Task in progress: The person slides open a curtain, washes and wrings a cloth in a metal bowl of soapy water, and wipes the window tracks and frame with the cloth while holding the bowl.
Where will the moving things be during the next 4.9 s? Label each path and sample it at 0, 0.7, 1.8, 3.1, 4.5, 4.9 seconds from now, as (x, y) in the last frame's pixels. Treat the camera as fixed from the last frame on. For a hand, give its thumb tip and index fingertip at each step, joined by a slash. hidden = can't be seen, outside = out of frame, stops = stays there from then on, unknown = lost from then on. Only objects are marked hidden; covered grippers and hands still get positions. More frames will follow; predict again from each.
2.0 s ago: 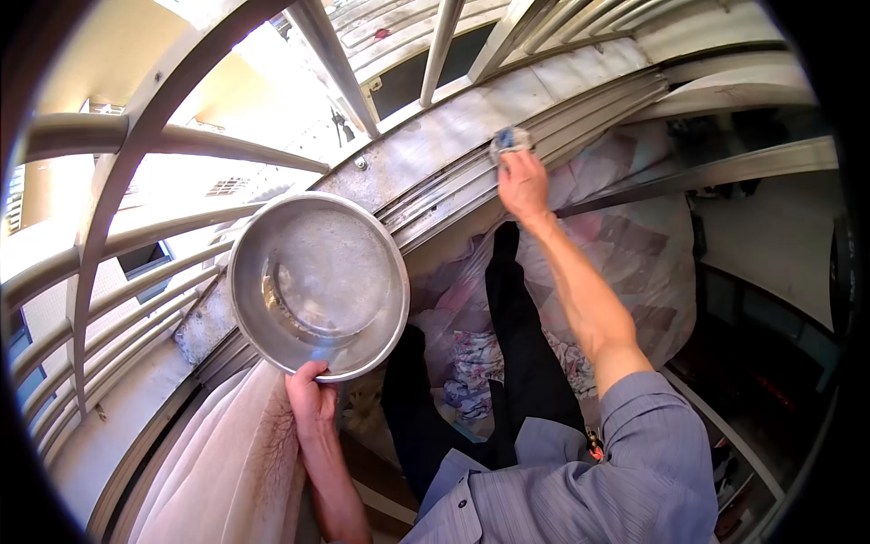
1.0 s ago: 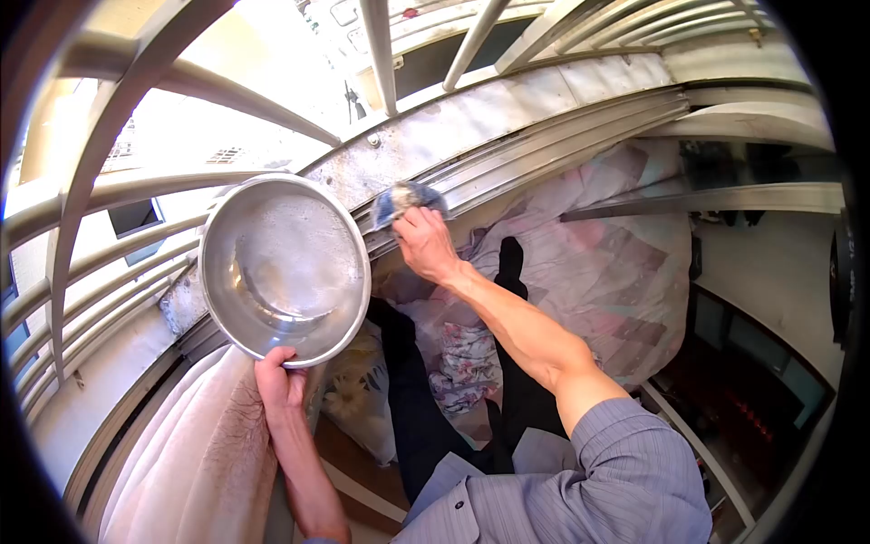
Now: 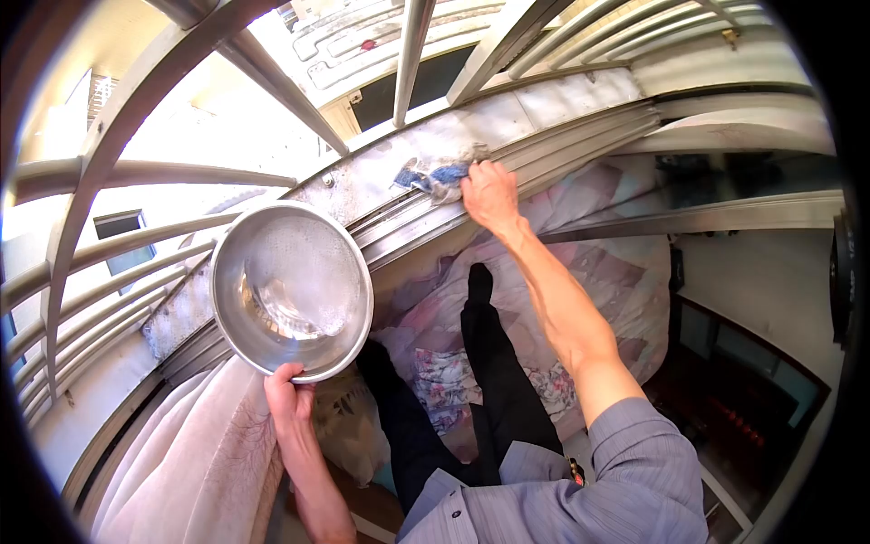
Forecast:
round stainless steel bowl: (291, 291) (288, 305) (291, 289) (302, 280) (279, 293) (266, 299)
blue and gray cleaning cloth: (442, 175) (409, 197) (519, 158) (512, 164) (474, 181) (456, 186)
left hand: (295, 364)/(291, 342) (299, 379)/(293, 362) (300, 364)/(291, 344) (306, 356)/(297, 336) (283, 368)/(276, 345) (274, 373)/(265, 348)
right hand: (467, 178)/(474, 173) (420, 217)/(425, 206) (487, 160)/(491, 154) (490, 191)/(477, 170) (425, 216)/(441, 179) (431, 211)/(430, 183)

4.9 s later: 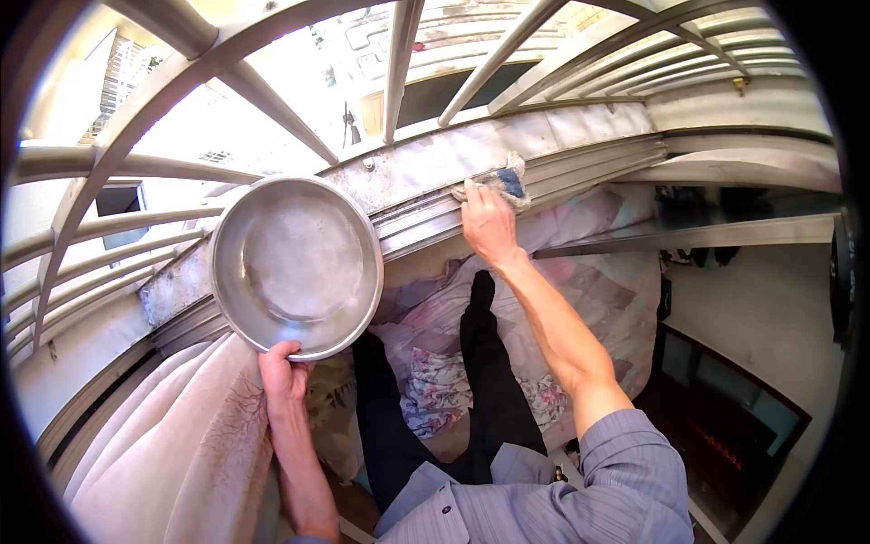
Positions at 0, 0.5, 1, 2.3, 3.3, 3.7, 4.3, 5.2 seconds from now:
round stainless steel bowl: (296, 268) (304, 275) (281, 272) (243, 298) (229, 312) (224, 316) (200, 325) (182, 349)
blue and gray cleaning cloth: (496, 186) (487, 178) (468, 184) (420, 201) (361, 231) (424, 201) (301, 259) (251, 280)
left hand: (295, 343)/(287, 318) (309, 349)/(297, 327) (288, 348)/(281, 331) (256, 373)/(248, 355) (242, 379)/(231, 363) (242, 384)/(230, 373) (223, 387)/(216, 371) (207, 395)/(205, 380)
right hand: (470, 206)/(473, 180) (481, 195)/(464, 183) (453, 203)/(449, 198) (397, 223)/(394, 222) (335, 248)/(329, 242) (413, 218)/(403, 208) (271, 283)/(268, 275) (236, 298)/(230, 292)

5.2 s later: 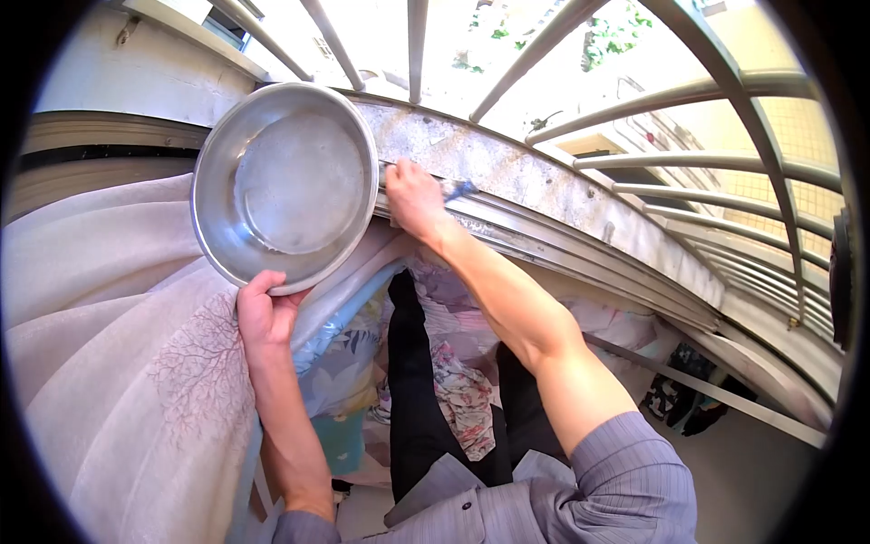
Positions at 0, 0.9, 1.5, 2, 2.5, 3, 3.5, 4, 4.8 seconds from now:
round stainless steel bowl: (285, 189) (263, 245) (269, 243) (276, 245) (279, 243) (279, 240) (276, 236) (272, 231) (287, 218)
blue and gray cleaning cloth: (440, 190) (406, 177) (414, 178) (318, 149) (263, 133) (382, 159) (271, 134) (400, 167) (397, 167)
left hand: (280, 274)/(280, 250) (265, 323)/(260, 303) (270, 317)/(260, 295) (274, 316)/(262, 297) (273, 314)/(264, 295) (278, 308)/(269, 289) (271, 301)/(263, 282) (276, 300)/(274, 282) (279, 293)/(271, 274)
right hand: (400, 191)/(397, 179) (360, 176)/(361, 166) (389, 177)/(385, 167) (317, 156)/(318, 151) (262, 146)/(264, 141) (388, 170)/(381, 160) (274, 147)/(276, 143) (411, 176)/(405, 168) (353, 168)/(350, 160)

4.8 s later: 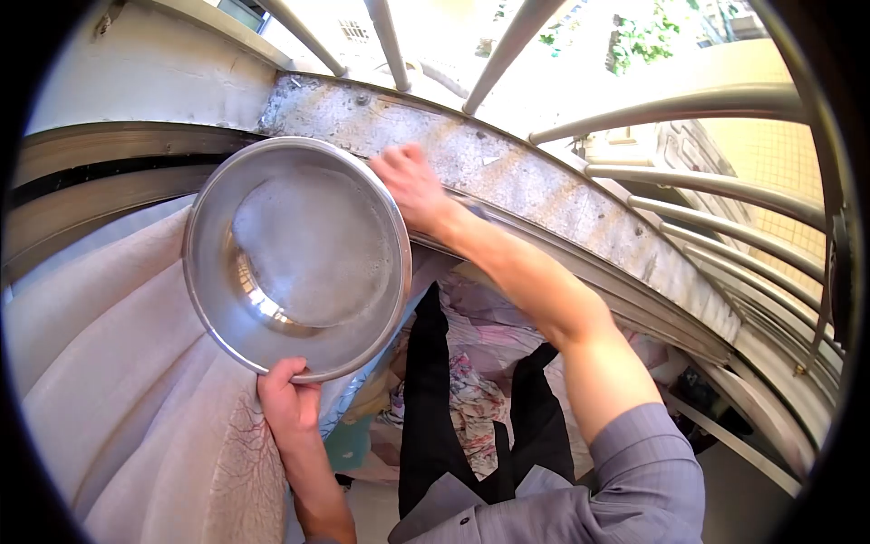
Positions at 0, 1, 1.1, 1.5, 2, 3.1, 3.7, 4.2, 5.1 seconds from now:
round stainless steel bowl: (298, 260) (362, 251) (401, 255) (519, 271) (598, 300) (673, 357) (653, 369) (636, 373) (666, 350)
blue and gray cleaning cloth: (440, 194) (666, 307) (679, 313) (703, 330) (703, 331) (724, 348) (722, 342) (692, 326) (726, 350)
left hand: (296, 362)/(282, 332) (372, 365)/(354, 329) (404, 368)/(384, 331) (493, 379)/(480, 350) (572, 375)/(568, 356) (656, 392)/(657, 368) (634, 408)/(635, 385) (611, 422)/(610, 393) (652, 395)/(651, 370)
right hand: (384, 191)/(379, 181) (655, 306)/(656, 301) (670, 315)/(670, 310) (693, 330)/(695, 324) (694, 332)/(696, 326) (717, 340)/(721, 338) (718, 340)/(720, 338) (678, 325)/(683, 319) (728, 333)/(727, 343)

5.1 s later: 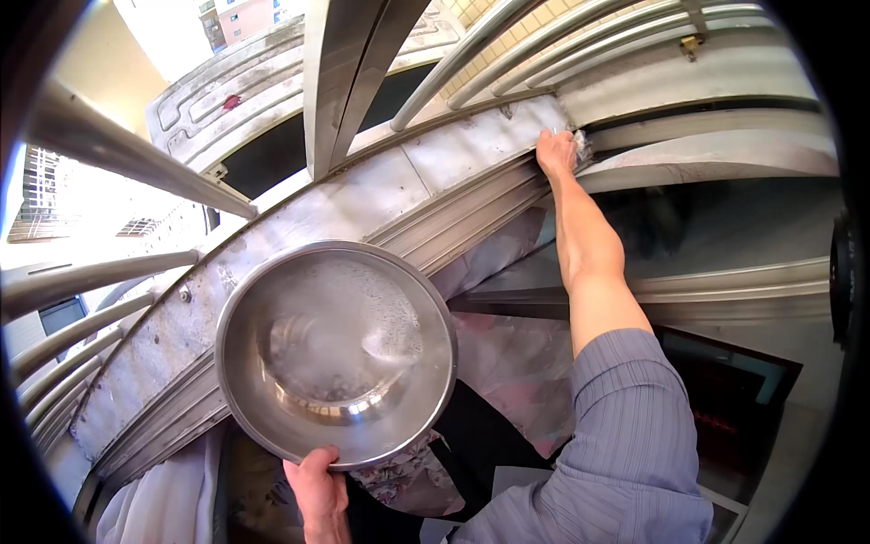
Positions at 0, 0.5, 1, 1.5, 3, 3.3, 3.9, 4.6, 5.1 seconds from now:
round stainless steel bowl: (336, 355) (364, 355) (257, 427) (214, 456) (148, 468) (125, 470) (117, 489) (125, 494) (149, 509)
blue and gray cleaning cloth: (574, 147) (580, 136) (494, 185) (343, 284) (337, 296) (343, 297) (156, 425) (164, 411) (123, 436)
left hand: (330, 452)/(309, 419) (357, 444)/(338, 410) (272, 511)/(251, 480) (239, 533)/(218, 502) (196, 538)/(183, 516) (170, 532)/(160, 517) (154, 534)/(149, 519) (160, 537)/(155, 523) outside/(177, 539)
right hand: (546, 130)/(567, 137) (559, 124)/(575, 134) (472, 194)/(477, 182) (337, 302)/(326, 293) (332, 314)/(325, 306) (336, 319)/(317, 302) (168, 435)/(154, 431) (171, 417)/(163, 416) (128, 448)/(124, 445)

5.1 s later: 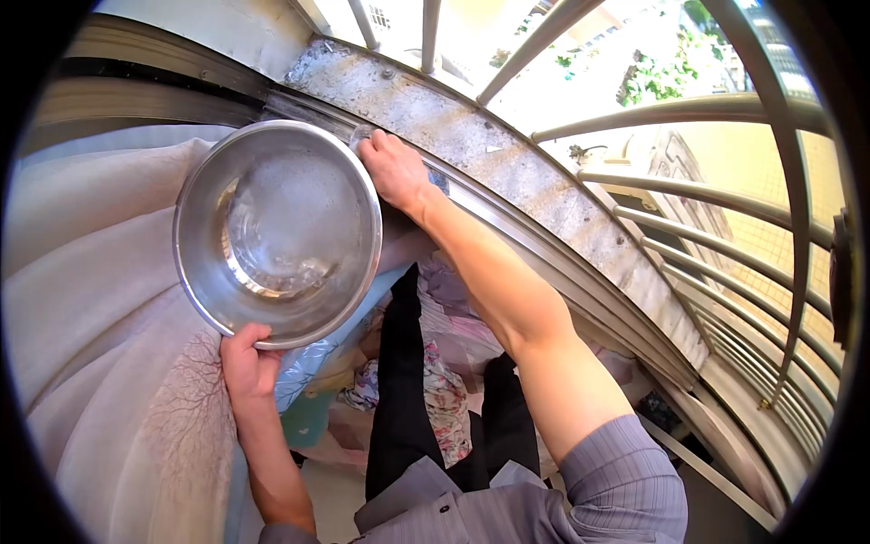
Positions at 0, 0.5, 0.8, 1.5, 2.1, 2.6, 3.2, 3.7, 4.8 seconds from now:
round stainless steel bowl: (277, 234) (279, 256) (276, 257) (276, 251) (266, 251) (260, 259) (264, 257) (266, 257) (272, 259)
blue and gray cleaning cloth: (390, 155) (484, 211) (331, 123) (402, 163) (324, 123) (538, 254) (508, 239) (490, 219) (497, 230)
left hand: (261, 329)/(259, 301) (268, 341)/(260, 313) (258, 345)/(250, 318) (259, 339)/(254, 311) (250, 338)/(243, 310) (261, 342)/(258, 319) (266, 343)/(263, 318) (269, 343)/(268, 317) (274, 345)/(273, 318)
right hand: (368, 166)/(366, 155) (487, 225)/(483, 212) (334, 142)/(334, 133) (405, 183)/(400, 167) (328, 141)/(330, 134) (539, 265)/(539, 249) (501, 259)/(502, 251) (486, 242)/(487, 224) (501, 260)/(500, 253)

